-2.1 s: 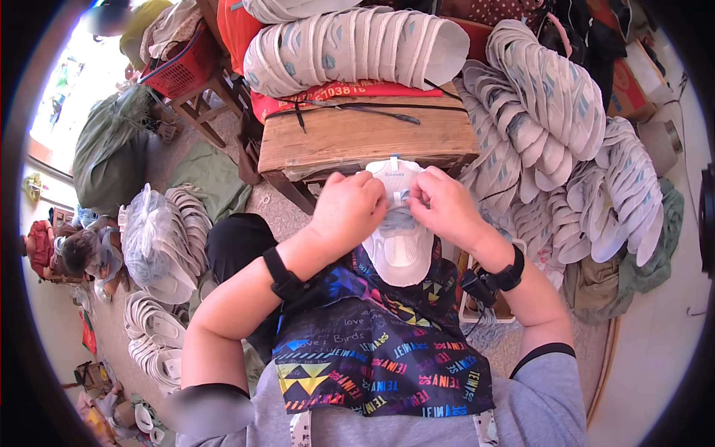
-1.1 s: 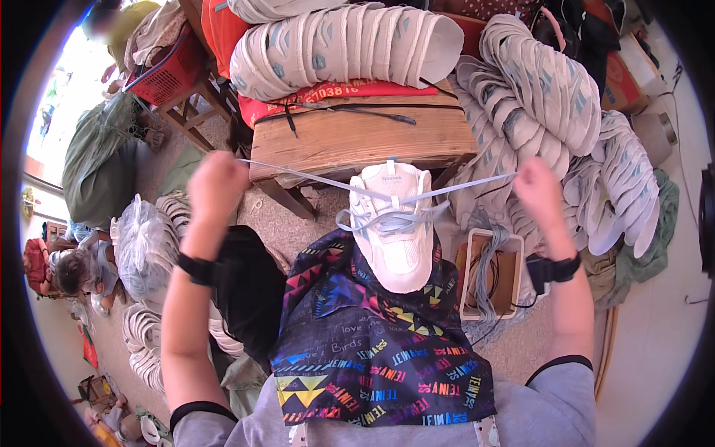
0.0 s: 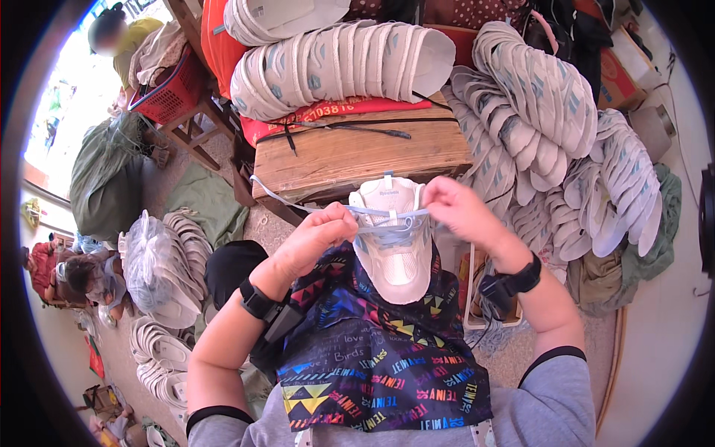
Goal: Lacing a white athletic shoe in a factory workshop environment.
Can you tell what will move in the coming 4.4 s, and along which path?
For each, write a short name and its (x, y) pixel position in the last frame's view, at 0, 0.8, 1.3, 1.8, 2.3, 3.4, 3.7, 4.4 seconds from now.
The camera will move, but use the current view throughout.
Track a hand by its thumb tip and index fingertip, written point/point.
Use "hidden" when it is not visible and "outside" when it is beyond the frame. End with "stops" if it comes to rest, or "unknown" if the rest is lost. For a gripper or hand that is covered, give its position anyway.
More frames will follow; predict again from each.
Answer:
left hand: (354, 226)/(352, 234) (357, 222)/(355, 213) (341, 215)/(339, 208) (296, 214)/(296, 201) (361, 230)/(352, 217) (361, 224)/(350, 223) (334, 220)/(333, 236) (343, 220)/(339, 217)
right hand: (430, 208)/(429, 204) (431, 227)/(417, 217) (430, 240)/(438, 233) (412, 209)/(410, 200) (418, 220)/(410, 209) (406, 215)/(410, 209) (400, 214)/(410, 210) (420, 213)/(429, 216)

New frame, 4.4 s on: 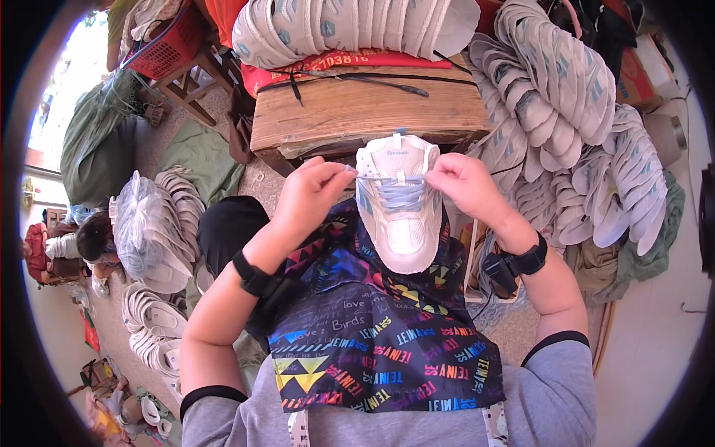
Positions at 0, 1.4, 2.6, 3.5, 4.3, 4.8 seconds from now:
left hand: (351, 177)/(347, 174) (356, 170)/(358, 172) (364, 182)/(376, 168) (390, 69)/(413, 86) (366, 185)/(359, 184) (176, 143)/(178, 130)
right hand: (433, 177)/(443, 182) (441, 174)/(436, 176) (437, 182)/(430, 163) (430, 78)/(415, 88) (578, 79)/(575, 80) (565, 116)/(556, 107)

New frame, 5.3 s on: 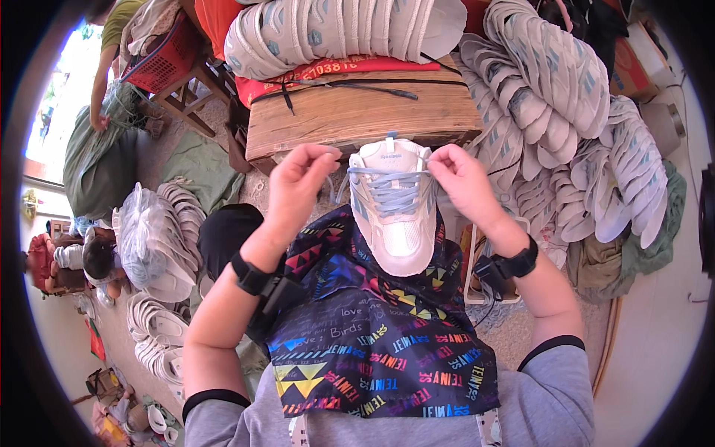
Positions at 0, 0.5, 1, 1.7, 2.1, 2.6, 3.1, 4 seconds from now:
left hand: (326, 157)/(334, 154) (363, 184)/(360, 191) (356, 183)/(347, 189) (355, 182)/(355, 168) (366, 176)/(360, 171) (412, 148)/(412, 155) (364, 95)/(380, 114) (372, 98)/(379, 99)
right hand: (430, 164)/(429, 165) (431, 176)/(435, 177) (429, 176)/(432, 171) (429, 173)/(424, 161) (415, 176)/(423, 172) (392, 114)/(399, 112) (413, 176)/(417, 172) (388, 139)/(369, 124)

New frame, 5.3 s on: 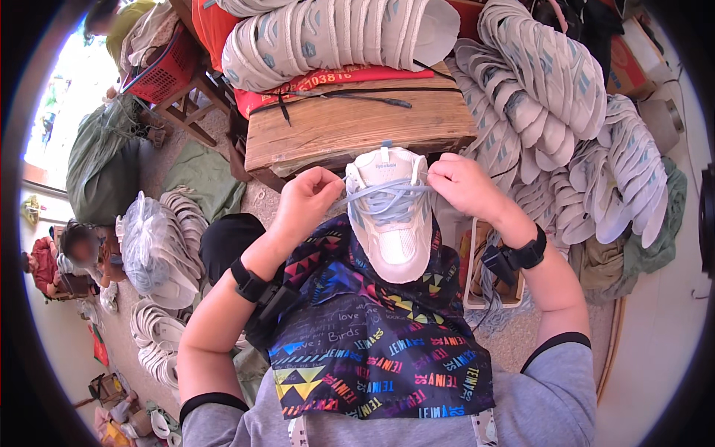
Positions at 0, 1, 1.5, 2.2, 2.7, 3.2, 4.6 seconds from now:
white sneaker upper: (391, 216) (391, 215) (394, 215) (404, 219) (401, 218) (386, 215) (403, 243)
light blue shoelace: (389, 199) (389, 199) (390, 196) (406, 201) (404, 204) (384, 197) (408, 212)
white sneaker upper: hidden hidden hidden (366, 223) (353, 235) (263, 232) (354, 140)
left hand: (338, 183)/(338, 187) (348, 182)/(359, 168) (378, 164)/(373, 169) (365, 244)/(360, 221) (363, 251)/(360, 250) (265, 237)/(256, 225) (354, 155)/(278, 78)
right hand: (431, 176)/(435, 181) (429, 181)/(424, 167) (406, 140)/(403, 148) (430, 201)/(439, 158) (427, 201)/(436, 158) (419, 179)/(427, 132) (428, 147)/(410, 135)

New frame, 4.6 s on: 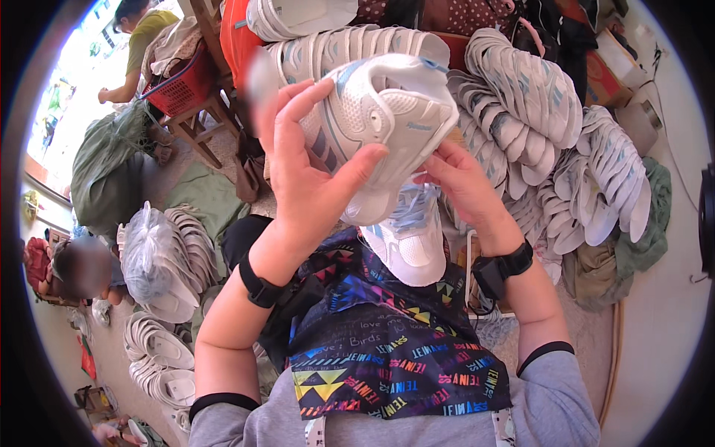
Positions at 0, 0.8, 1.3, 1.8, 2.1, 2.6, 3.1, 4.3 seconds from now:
white sneaker upper: (378, 132) (396, 214) (393, 224) (389, 214) stops
light blue shoelace: hidden hidden hidden hidden (491, 242) (494, 217) (447, 219) (397, 221)
left hand: (375, 147)/(323, 83) (364, 187)/(343, 157) (384, 207)/(360, 165) (367, 199)/(343, 158) (368, 202)/(343, 160) (410, 206)/(396, 146) (363, 221)/(370, 239) (396, 222)/(397, 241)
right hand: (427, 151)/(411, 145) (436, 201)/(434, 189) (406, 192)/(417, 163) (470, 263)/(473, 262) (471, 249)/(479, 245) (495, 214)/(496, 209) (521, 216)/(516, 212) (409, 223)/(407, 218)

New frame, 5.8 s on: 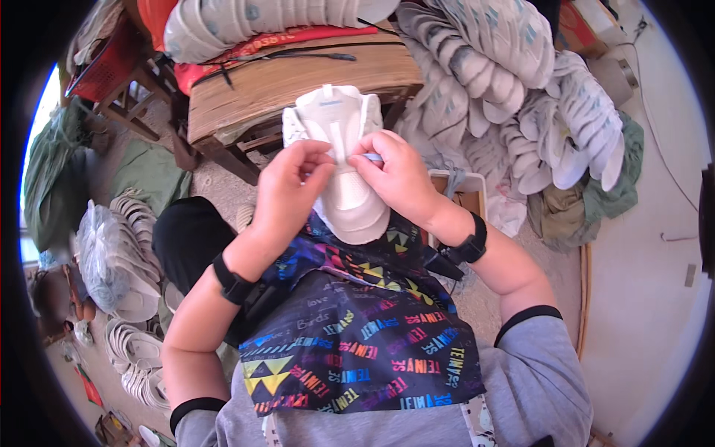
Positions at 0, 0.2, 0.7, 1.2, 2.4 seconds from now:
white sneaker upper: (338, 160) (343, 160) (353, 165) (351, 168) (346, 164)
light blue shoelace: (369, 160) (367, 162) (342, 161) (344, 174) (345, 167)
left hand: (327, 167)/(327, 148) (334, 169)/(334, 151) (240, 178)/(248, 178) (113, 321)/(114, 325) (328, 178)/(326, 194)
right hand: (354, 162)/(361, 155) (353, 163)/(358, 158) (402, 167)/(407, 164) (486, 196)/(480, 189) (381, 158)/(379, 162)

